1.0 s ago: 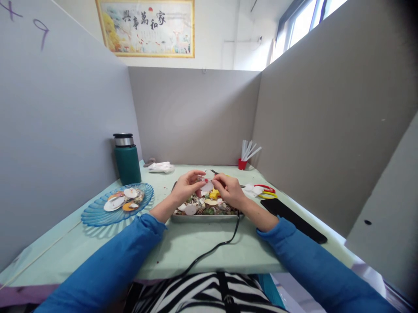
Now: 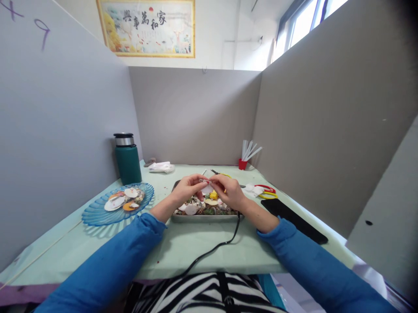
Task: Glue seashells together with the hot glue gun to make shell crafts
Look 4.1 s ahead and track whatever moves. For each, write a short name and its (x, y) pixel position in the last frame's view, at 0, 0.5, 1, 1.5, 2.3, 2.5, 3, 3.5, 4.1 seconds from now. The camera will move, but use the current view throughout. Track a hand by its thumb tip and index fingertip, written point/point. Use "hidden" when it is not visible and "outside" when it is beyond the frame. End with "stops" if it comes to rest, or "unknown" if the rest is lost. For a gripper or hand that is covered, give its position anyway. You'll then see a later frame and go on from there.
right hand: (213, 185)/(209, 181) (213, 186)/(211, 184) (212, 188)/(210, 184) (211, 185)/(211, 184) (212, 184)/(214, 189) (213, 183)/(215, 188) (211, 187)/(213, 192) stops

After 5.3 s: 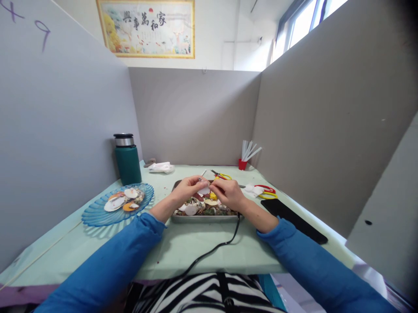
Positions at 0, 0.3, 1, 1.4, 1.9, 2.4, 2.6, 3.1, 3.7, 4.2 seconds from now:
left hand: (209, 183)/(209, 185) (209, 180)/(208, 186) (209, 184)/(205, 190) (211, 184)/(208, 186) (208, 183)/(208, 186) (209, 183)/(208, 186) (209, 183)/(208, 183) (207, 182)/(206, 185) (204, 176)/(208, 182) (208, 184)/(207, 183)
right hand: (211, 187)/(213, 193) (210, 188)/(212, 193) (209, 194)/(210, 196) (211, 188)/(213, 193) (211, 187)/(214, 193) (211, 187)/(214, 193) (212, 184)/(217, 192) (212, 185)/(212, 182) (209, 188)/(210, 190) (209, 188)/(212, 192)

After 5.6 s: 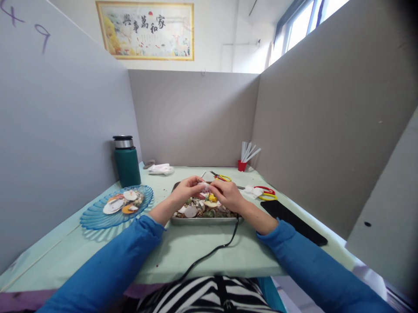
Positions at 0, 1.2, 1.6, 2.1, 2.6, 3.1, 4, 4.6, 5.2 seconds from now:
left hand: (207, 185)/(205, 185) (206, 183)/(207, 182) (207, 185)/(204, 187) (210, 190)/(206, 177) (207, 184)/(212, 177) (206, 181)/(207, 183) (207, 183)/(206, 187) (208, 184)/(210, 182) (204, 180)/(206, 183)
right hand: (210, 188)/(212, 193) (209, 189)/(213, 195) (210, 189)/(212, 195) (211, 185)/(214, 193) (212, 183)/(212, 181) (211, 186)/(211, 187) stops

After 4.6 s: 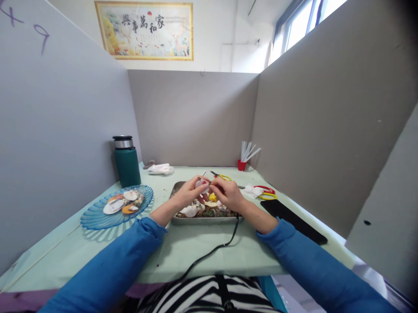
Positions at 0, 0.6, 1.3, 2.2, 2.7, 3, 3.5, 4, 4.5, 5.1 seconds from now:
white seashell craft with red accents: (202, 185) (203, 188) (204, 188) (203, 189) (204, 188) (204, 189) (203, 189) (195, 181) (193, 180) (195, 178)
yellow hot glue gun: (213, 197) (213, 197) (213, 197) (213, 197) (213, 197) (213, 197) (213, 197) (216, 190) (216, 187) (218, 175)
left hand: (209, 184)/(210, 182) (204, 180)/(206, 183) (207, 186)/(206, 182) (205, 181)/(205, 185) (208, 188)/(207, 183) (206, 185)/(207, 183) (206, 184)/(206, 183) (197, 176)/(195, 176) stops
right hand: (212, 188)/(212, 191) (211, 188)/(212, 190) (211, 187)/(211, 185) (211, 188)/(209, 187) (212, 187)/(210, 186) (212, 188)/(210, 185) (211, 187)/(210, 187) (218, 196)/(222, 190) (220, 190)/(220, 186) (212, 185)/(212, 183)

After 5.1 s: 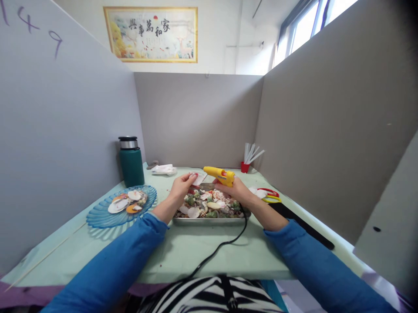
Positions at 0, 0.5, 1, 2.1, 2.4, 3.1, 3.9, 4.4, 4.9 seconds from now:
white seashell craft with red accents: (197, 178) (198, 178) (199, 179) (197, 178) (198, 178) (198, 180) (200, 183) (205, 186) (205, 187)
yellow hot glue gun: (221, 177) (219, 178) (217, 179) (218, 179) (219, 179) (218, 180) (218, 194) (215, 200) (215, 200)
left hand: (199, 176)/(199, 177) (199, 176)/(199, 175) (202, 177)/(201, 179) (199, 176)/(200, 177) (198, 175)/(199, 177) (199, 177)/(201, 179) (203, 179)/(202, 182) (207, 183)/(207, 187) (205, 179)/(209, 183)
right hand: (215, 186)/(214, 184) (214, 189)/(213, 187) (212, 190)/(211, 188) (214, 189)/(212, 187) (214, 189)/(213, 187) (214, 190)/(212, 189) (221, 200)/(223, 193) (214, 185)/(215, 190) (213, 187)/(217, 194)

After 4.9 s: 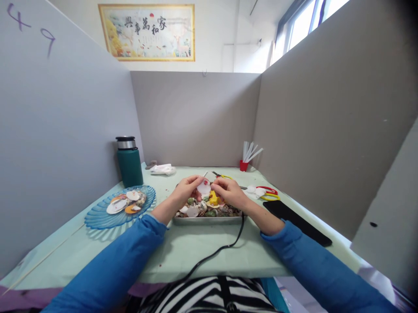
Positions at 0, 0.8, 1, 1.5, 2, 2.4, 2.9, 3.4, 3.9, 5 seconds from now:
left hand: (204, 178)/(208, 182) (209, 185)/(211, 183) (209, 185)/(212, 183) (208, 184)/(208, 188) (211, 186)/(211, 184) (211, 190)/(212, 187) (211, 190)/(212, 187) (210, 185)/(210, 182) stops
right hand: (212, 186)/(216, 193) (215, 188)/(214, 192) (215, 187)/(215, 192) (213, 189)/(215, 196) (214, 187)/(212, 183) (213, 187)/(211, 184) (213, 187)/(211, 184) (214, 184)/(213, 184) (213, 186)/(212, 186) (213, 187)/(212, 189)

